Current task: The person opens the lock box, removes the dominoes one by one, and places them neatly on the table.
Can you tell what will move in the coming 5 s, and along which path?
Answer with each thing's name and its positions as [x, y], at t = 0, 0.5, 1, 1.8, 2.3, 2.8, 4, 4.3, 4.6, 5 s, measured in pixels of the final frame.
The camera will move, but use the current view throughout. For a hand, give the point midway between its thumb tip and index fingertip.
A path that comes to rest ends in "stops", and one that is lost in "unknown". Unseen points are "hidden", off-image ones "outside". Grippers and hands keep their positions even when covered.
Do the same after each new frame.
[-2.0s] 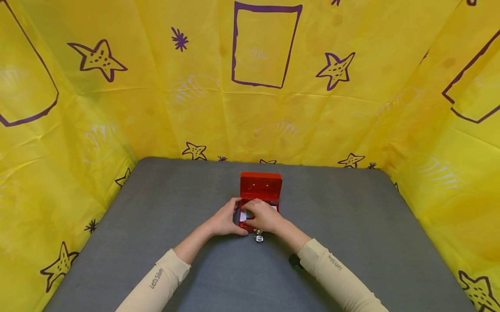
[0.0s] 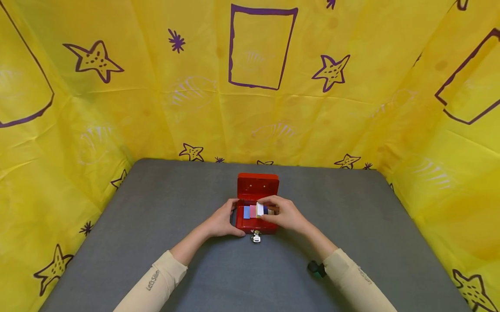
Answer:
white domino: [260, 209] [272, 208] [279, 210] [282, 216] [281, 218] stops
right hand: [256, 212] [269, 211] [276, 212] [279, 216] [279, 219] [278, 220] [277, 220] [278, 218] [279, 215] [280, 209]

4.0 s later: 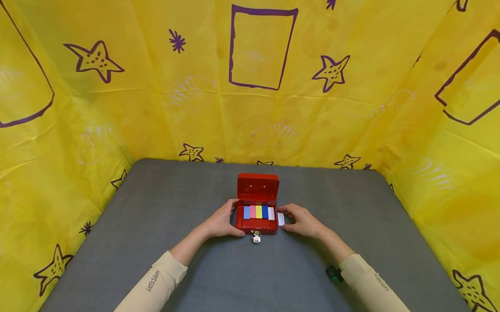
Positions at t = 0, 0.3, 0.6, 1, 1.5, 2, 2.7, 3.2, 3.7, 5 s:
right hand: [277, 220] [278, 218] [279, 215] [280, 209] [277, 205] [267, 204] [255, 207] [249, 211] [245, 215] [240, 221]

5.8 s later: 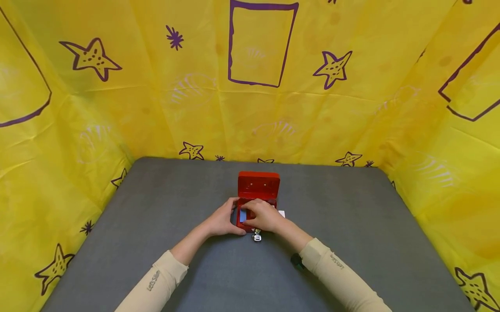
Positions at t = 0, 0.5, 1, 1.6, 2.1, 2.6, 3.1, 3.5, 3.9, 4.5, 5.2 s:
light blue domino: [243, 216] [243, 217] [247, 216] [253, 214] [261, 211] [270, 207] [282, 207] [288, 210] [291, 213] [291, 216] [291, 218]
right hand: [239, 217] [239, 218] [243, 217] [250, 216] [257, 213] [268, 209] [280, 209] [286, 211] [289, 214] [288, 217] [287, 218]

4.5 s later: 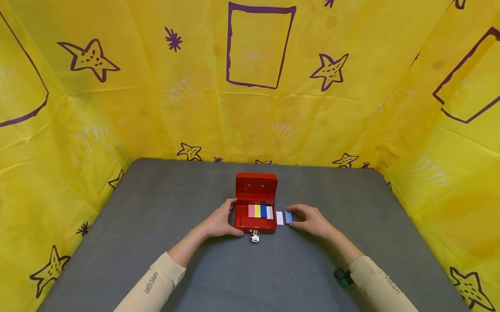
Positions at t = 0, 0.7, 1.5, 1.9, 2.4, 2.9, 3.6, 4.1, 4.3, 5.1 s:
right hand: [286, 218] [285, 219] [285, 218] [286, 214] [287, 209] [281, 205] [265, 206] [260, 209] [257, 211] [249, 216]

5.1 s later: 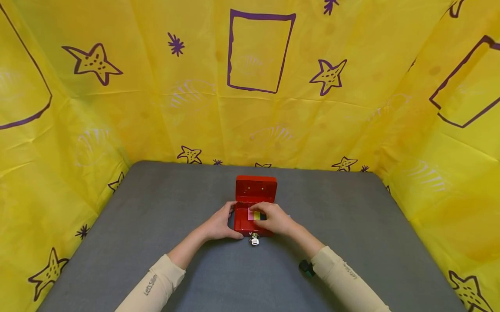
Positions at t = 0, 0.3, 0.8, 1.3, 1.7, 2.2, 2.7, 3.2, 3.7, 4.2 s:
right hand: [249, 219] [248, 219] [246, 220] [244, 220] [241, 222] [238, 222] stops

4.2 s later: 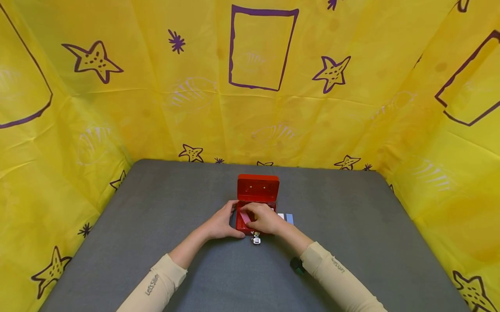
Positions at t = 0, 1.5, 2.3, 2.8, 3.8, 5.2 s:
pink domino: [245, 218] [251, 216] [259, 212] [267, 210] [289, 211] [299, 219]
right hand: [239, 219] [247, 216] [257, 212] [265, 210] [287, 210] [296, 220]

